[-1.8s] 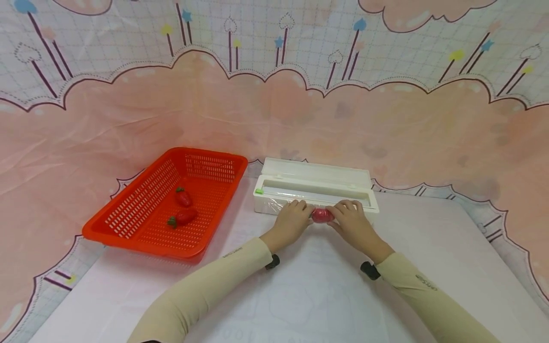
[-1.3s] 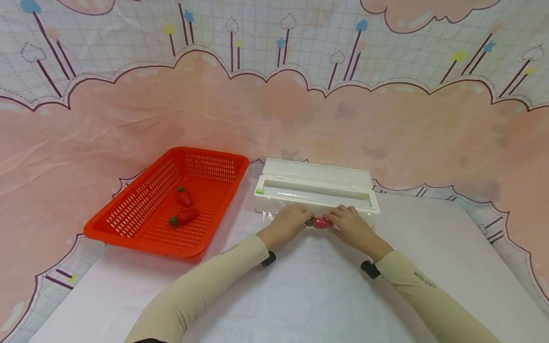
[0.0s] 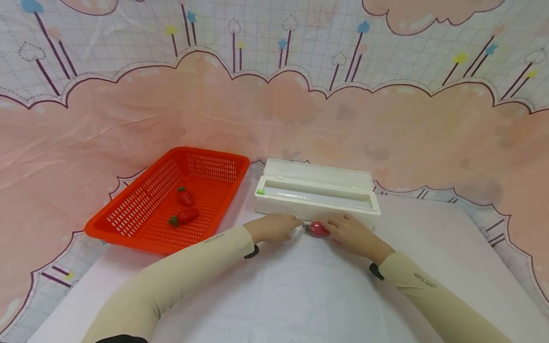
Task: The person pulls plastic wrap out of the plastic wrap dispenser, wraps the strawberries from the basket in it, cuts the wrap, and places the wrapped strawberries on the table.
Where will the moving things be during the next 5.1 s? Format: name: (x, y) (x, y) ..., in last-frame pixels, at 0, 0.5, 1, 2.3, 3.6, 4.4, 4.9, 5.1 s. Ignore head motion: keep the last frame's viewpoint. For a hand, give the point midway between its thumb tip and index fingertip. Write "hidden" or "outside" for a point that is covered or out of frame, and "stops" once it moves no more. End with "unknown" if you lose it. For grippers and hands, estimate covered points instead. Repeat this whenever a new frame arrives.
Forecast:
left hand: (292, 228) (261, 193) (261, 195) stops
right hand: (321, 232) (299, 213) (260, 200) (264, 197) (290, 194) (315, 200) (338, 205) (340, 206)

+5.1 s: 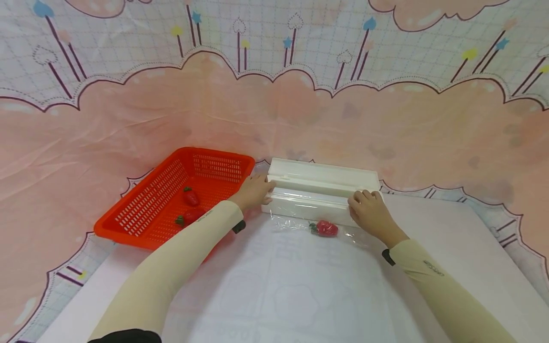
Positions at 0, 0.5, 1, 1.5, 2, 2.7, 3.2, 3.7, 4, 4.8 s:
red strawberry: (325, 229) (325, 229) (325, 229) (325, 229) (326, 228) (324, 245) (324, 260) (325, 258) (327, 255) (325, 252)
clear plastic wrap sheet: (316, 222) (316, 222) (316, 222) (322, 216) (326, 220) (324, 236) (324, 252) stops
left hand: (267, 197) (267, 197) (265, 196) (298, 195) (314, 222) (309, 245) (308, 263) (313, 257) (315, 253) (312, 246)
right hand: (346, 205) (371, 208) (374, 209) (349, 216) (328, 225) (329, 243) (324, 262) (324, 261) (325, 255) (323, 251)

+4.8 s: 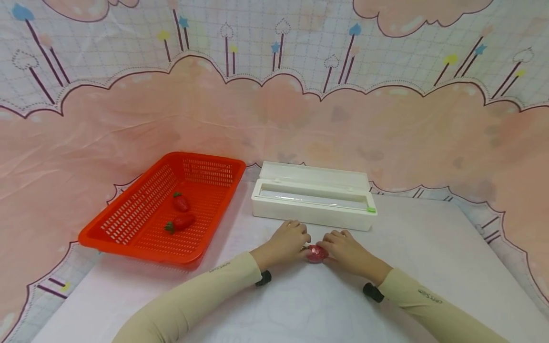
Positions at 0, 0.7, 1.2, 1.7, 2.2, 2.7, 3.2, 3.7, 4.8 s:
red strawberry: (317, 254) (315, 251) (317, 249) (315, 248) (313, 248) (313, 244) (311, 247) (311, 245) (310, 241)

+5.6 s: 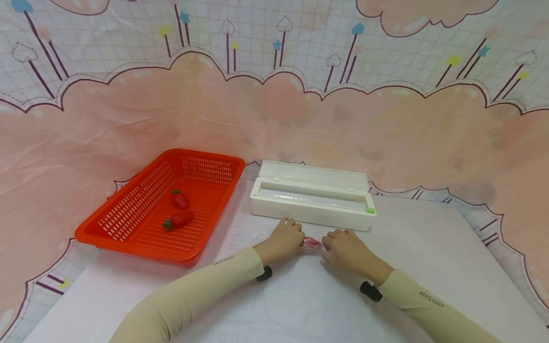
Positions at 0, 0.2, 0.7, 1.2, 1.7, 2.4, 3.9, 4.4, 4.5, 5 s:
red strawberry: (311, 244) (313, 247) (316, 243) (314, 242) (316, 241) (318, 244) (310, 240) (313, 234) stops
clear plastic wrap sheet: (312, 245) (313, 249) (307, 244) (314, 249) (316, 245) (318, 249) (310, 240) (313, 234) stops
left hand: (297, 246) (301, 246) (285, 242) (297, 251) (305, 248) (303, 253) (294, 231) (296, 229) (296, 230) (301, 229)
right hand: (317, 253) (316, 251) (320, 250) (318, 249) (318, 250) (314, 253) (314, 246) (314, 236) (317, 234) (320, 232)

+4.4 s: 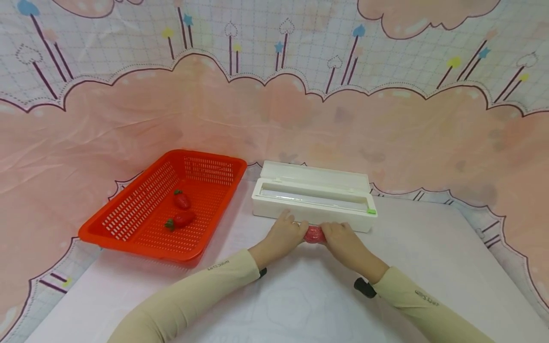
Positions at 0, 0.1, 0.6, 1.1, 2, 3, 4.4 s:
red strawberry: (314, 234) (314, 232) (317, 232) (317, 233) (318, 234) (331, 233) (416, 226)
clear plastic wrap sheet: (314, 234) (314, 232) (317, 232) (317, 233) (318, 234) (331, 233) (416, 226)
left hand: (298, 230) (297, 230) (302, 229) (300, 227) (302, 229) (312, 227) (399, 226)
right hand: (315, 236) (318, 235) (321, 233) (316, 234) (323, 234) (331, 235) (416, 231)

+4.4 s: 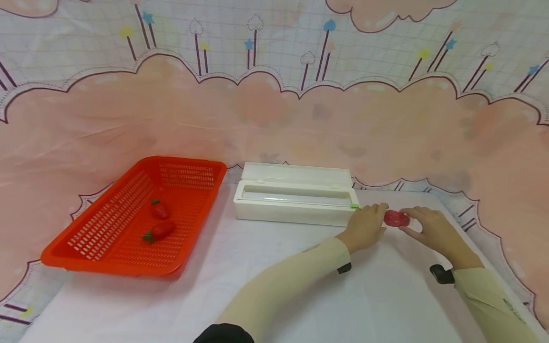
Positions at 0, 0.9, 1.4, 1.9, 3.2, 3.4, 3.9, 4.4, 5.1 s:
left hand: (380, 218) (386, 236) (385, 236) (338, 222) (255, 204) (256, 203) (258, 200) (260, 199) (249, 192)
right hand: (396, 222) (393, 228) (394, 225) (385, 212) (329, 212) (327, 211) (325, 208) (322, 207) (330, 199)

